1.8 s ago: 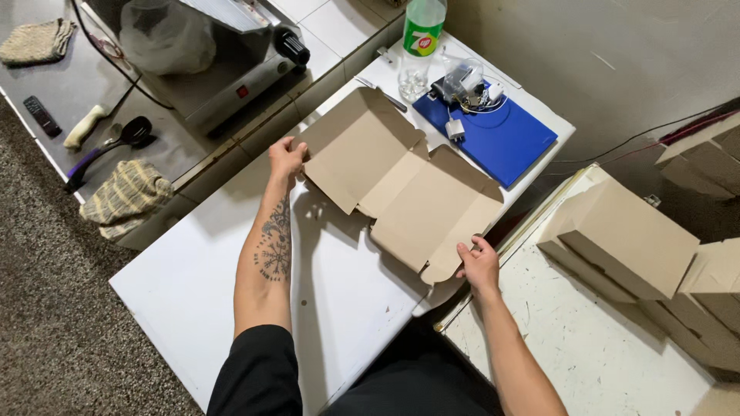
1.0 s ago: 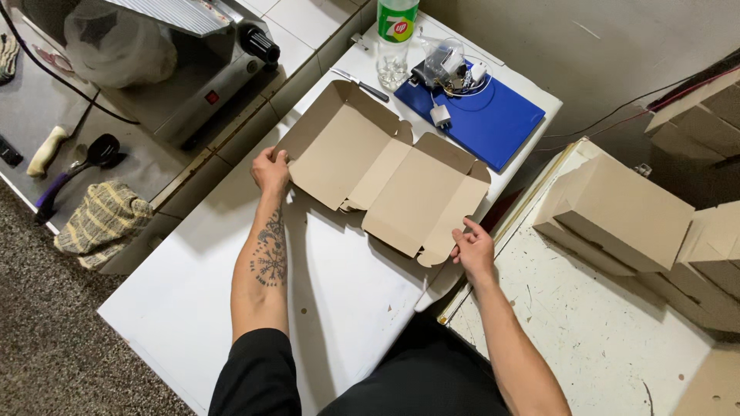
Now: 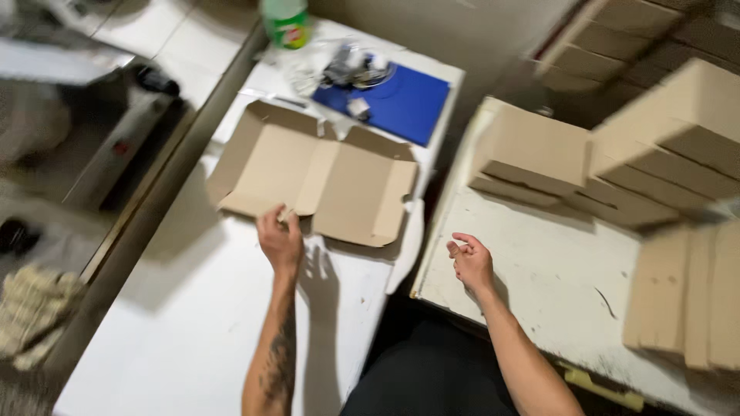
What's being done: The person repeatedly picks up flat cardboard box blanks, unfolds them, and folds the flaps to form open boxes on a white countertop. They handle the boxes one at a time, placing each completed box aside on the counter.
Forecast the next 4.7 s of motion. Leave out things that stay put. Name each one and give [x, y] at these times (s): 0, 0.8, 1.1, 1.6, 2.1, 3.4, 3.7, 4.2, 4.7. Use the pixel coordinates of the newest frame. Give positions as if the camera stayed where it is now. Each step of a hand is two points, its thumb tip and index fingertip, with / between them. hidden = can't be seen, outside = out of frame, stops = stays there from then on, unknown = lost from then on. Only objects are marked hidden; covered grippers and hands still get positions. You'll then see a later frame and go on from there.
brown cardboard clamshell box: [534, 150] [534, 150] [532, 153] [460, 188] [330, 254] [282, 337] [283, 339] [286, 331] [272, 364]
left hand: [292, 216]/[283, 208] [516, 164]/[499, 151] [502, 152]/[492, 150] [439, 218]/[415, 202] [322, 317]/[294, 306] [276, 363]/[241, 354] [275, 372]/[233, 359] [256, 385]/[216, 372] [260, 402]/[213, 394]
right hand: [450, 240]/[454, 237] [602, 211]/[598, 206] [590, 201]/[595, 187] [539, 204]/[542, 197] [405, 239]/[400, 225] [279, 341]/[271, 318] [281, 338]/[272, 311] [305, 301]/[288, 288] [306, 296]/[297, 276]

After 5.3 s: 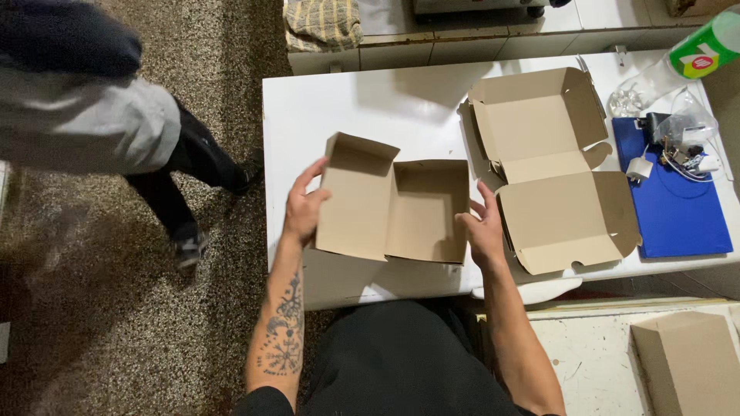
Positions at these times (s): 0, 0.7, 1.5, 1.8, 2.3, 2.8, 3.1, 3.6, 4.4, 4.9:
brown cardboard clamshell box: [391, 206] [386, 200] [383, 197] [383, 196] [387, 195] [398, 208] [398, 202] [413, 200] [424, 199] [431, 194]
left hand: [327, 196]/[324, 158] [339, 192]/[339, 179] [412, 254]/[415, 247] [412, 257]/[417, 248] [407, 264]/[411, 260] [361, 237]/[357, 232] [393, 275]/[385, 264] [376, 273]/[376, 263] [394, 258]/[395, 258] [382, 257]/[385, 244]
right hand: [460, 217]/[483, 181] [464, 213]/[465, 199] [436, 250]/[451, 229] [428, 252]/[450, 226] [450, 253]/[468, 228] [441, 254]/[428, 233] [411, 261]/[405, 254] [412, 257]/[406, 252] [423, 262]/[414, 253] [422, 258]/[423, 237]

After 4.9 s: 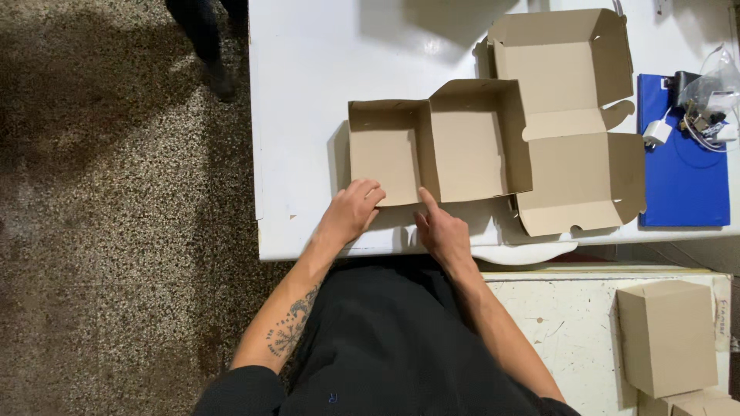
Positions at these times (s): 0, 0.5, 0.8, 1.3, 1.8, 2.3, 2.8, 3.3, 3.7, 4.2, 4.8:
brown cardboard clamshell box: [435, 147] [429, 149] [429, 150] [422, 144] [395, 155] [384, 150] [387, 149] [382, 147] [353, 142] [333, 142] [332, 143]
left hand: [376, 212]/[380, 198] [361, 207]/[363, 208] [355, 207]/[351, 207] [334, 212]/[329, 216] [332, 136]/[337, 122] [349, 162]/[326, 153] [337, 166]/[333, 156] [321, 137]/[317, 133] [369, 169]/[359, 140] [363, 218]/[375, 185] [398, 193]/[403, 186]
right hand: [419, 215]/[422, 193] [407, 208]/[409, 205] [408, 209]/[409, 206] [423, 196]/[434, 192] [444, 188]/[436, 171] [439, 151]/[432, 139] [438, 153]/[433, 143] [433, 170]/[441, 148] [387, 212]/[396, 186] [431, 198]/[429, 184] [419, 185]/[437, 169]

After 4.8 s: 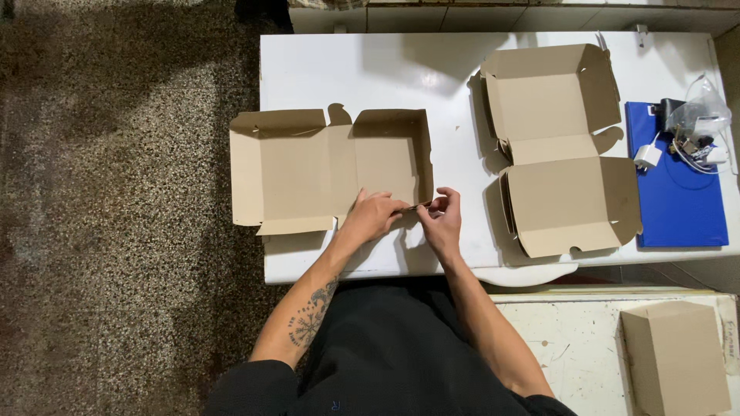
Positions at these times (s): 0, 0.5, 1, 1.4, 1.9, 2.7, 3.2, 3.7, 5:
brown cardboard clamshell box: [338, 169] [341, 174] [338, 172] [337, 174] [339, 168] [343, 173] [383, 187] [451, 173] [552, 154]
left hand: [402, 216]/[406, 208] [394, 254]/[384, 243] [398, 230]/[386, 207] [408, 195]/[400, 176] [415, 175]/[416, 171] [408, 213]/[412, 188] [315, 188]/[284, 182] [378, 171]/[364, 156] [503, 118]/[491, 87]
right hand: [421, 208]/[439, 192] [453, 204]/[459, 187] [440, 167]/[449, 145] [434, 178]/[434, 175] [433, 186]/[430, 185] [418, 224]/[424, 221] [471, 227]/[475, 237] [560, 253]/[568, 244] [600, 244]/[619, 249]

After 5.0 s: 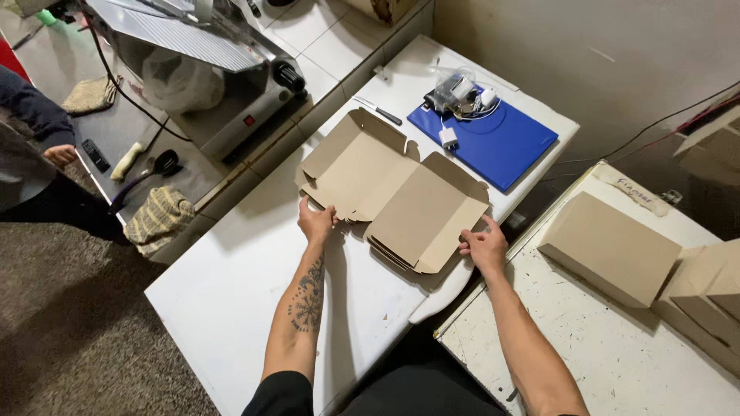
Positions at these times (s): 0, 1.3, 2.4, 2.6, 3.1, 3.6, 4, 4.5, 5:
brown cardboard clamshell box: [609, 248] [609, 248] [571, 274] [524, 288] [376, 319] [319, 319] [318, 300] stops
left hand: [331, 210]/[307, 198] [512, 324]/[511, 313] [535, 286]/[521, 271] [480, 319]/[468, 283] [328, 385]/[324, 357] [268, 374]/[267, 366] [275, 349]/[272, 346] [268, 342]/[267, 346] [282, 348]/[273, 343]
right hand: [463, 231]/[482, 220] outside [628, 332]/[625, 334] [582, 345]/[586, 320] [416, 335]/[418, 317] [346, 325]/[353, 311] [341, 297]/[345, 282] [340, 292]/[349, 285] [339, 294]/[342, 274]

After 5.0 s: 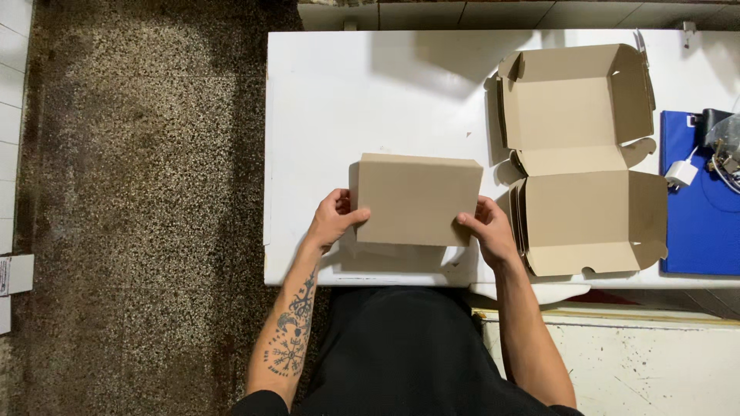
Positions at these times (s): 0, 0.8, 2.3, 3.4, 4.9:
brown cardboard clamshell box: [417, 200] [418, 189] [391, 161] [394, 154] [397, 151]
left hand: [375, 214]/[358, 196] [382, 235]/[354, 168] [361, 210]/[342, 203] [394, 219]/[404, 215] [384, 216]/[379, 215]
right hand: [453, 216]/[464, 199] [485, 192]/[469, 186] [463, 212]/[462, 204] [458, 224]/[449, 219] [465, 231]/[452, 219]

